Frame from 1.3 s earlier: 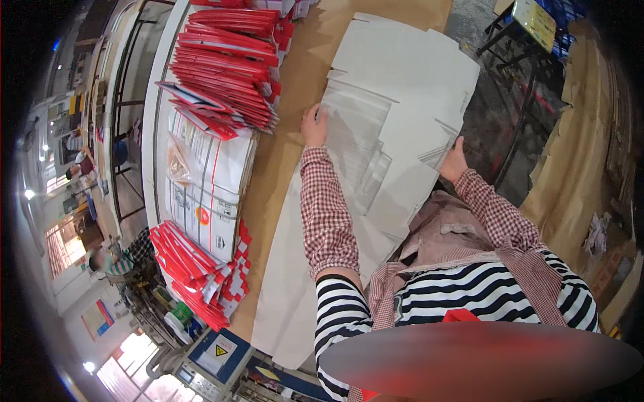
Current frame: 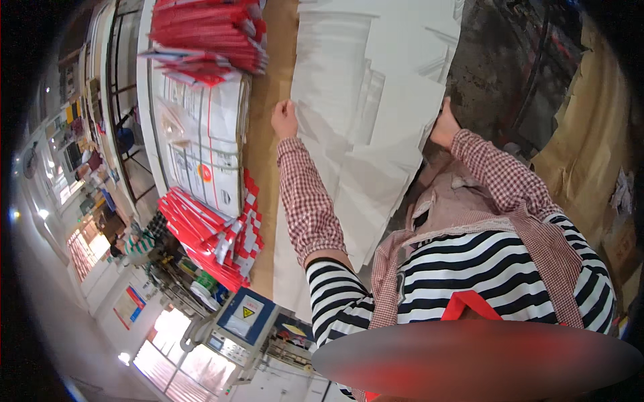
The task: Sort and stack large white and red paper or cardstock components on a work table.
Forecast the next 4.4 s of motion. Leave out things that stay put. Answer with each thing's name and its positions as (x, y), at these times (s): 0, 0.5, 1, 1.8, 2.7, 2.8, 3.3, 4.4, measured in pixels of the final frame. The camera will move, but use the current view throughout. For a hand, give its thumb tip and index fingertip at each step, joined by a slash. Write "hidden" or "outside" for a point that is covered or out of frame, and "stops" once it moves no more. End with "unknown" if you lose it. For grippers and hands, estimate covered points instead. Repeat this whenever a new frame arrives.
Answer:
fanned stack of white cardstock blanks: (380, 106) (380, 138) (378, 139) (368, 180) (358, 206) (353, 212) (351, 223) (345, 227)
left hand: (295, 97)/(293, 97) (327, 190)/(329, 183) (338, 201)/(331, 192) (322, 211)/(320, 204) (311, 226)/(312, 219) (305, 239)/(305, 233) (316, 250)/(315, 243) (321, 258)/(326, 248)
right hand: (453, 99)/(428, 102) (449, 120)/(421, 122) (451, 137)/(420, 133) (442, 150)/(422, 143) (438, 163)/(422, 152) (421, 196)/(410, 187) (401, 197)/(385, 192) (419, 227)/(405, 218)

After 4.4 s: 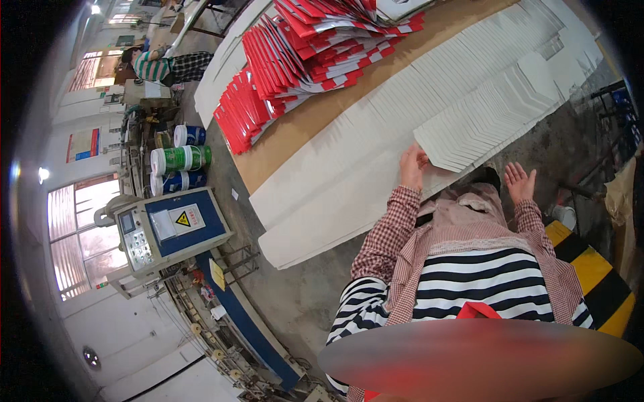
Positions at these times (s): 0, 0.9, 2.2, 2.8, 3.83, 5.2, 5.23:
fanned stack of white cardstock blanks: (485, 113) (486, 123) (499, 109) (479, 120) (488, 114) stops
left hand: (416, 143)/(419, 143) (420, 135)/(414, 140) (440, 105)/(444, 111) (420, 130)/(414, 135) (429, 129)/(432, 133) (422, 118)/(418, 115) (425, 116)/(421, 112)
right hand: (534, 169)/(515, 163) (530, 117)/(527, 123) (515, 140)/(495, 143) (513, 119)/(510, 126) (528, 150)/(514, 152) (516, 137)/(513, 142) (518, 138)/(513, 144)

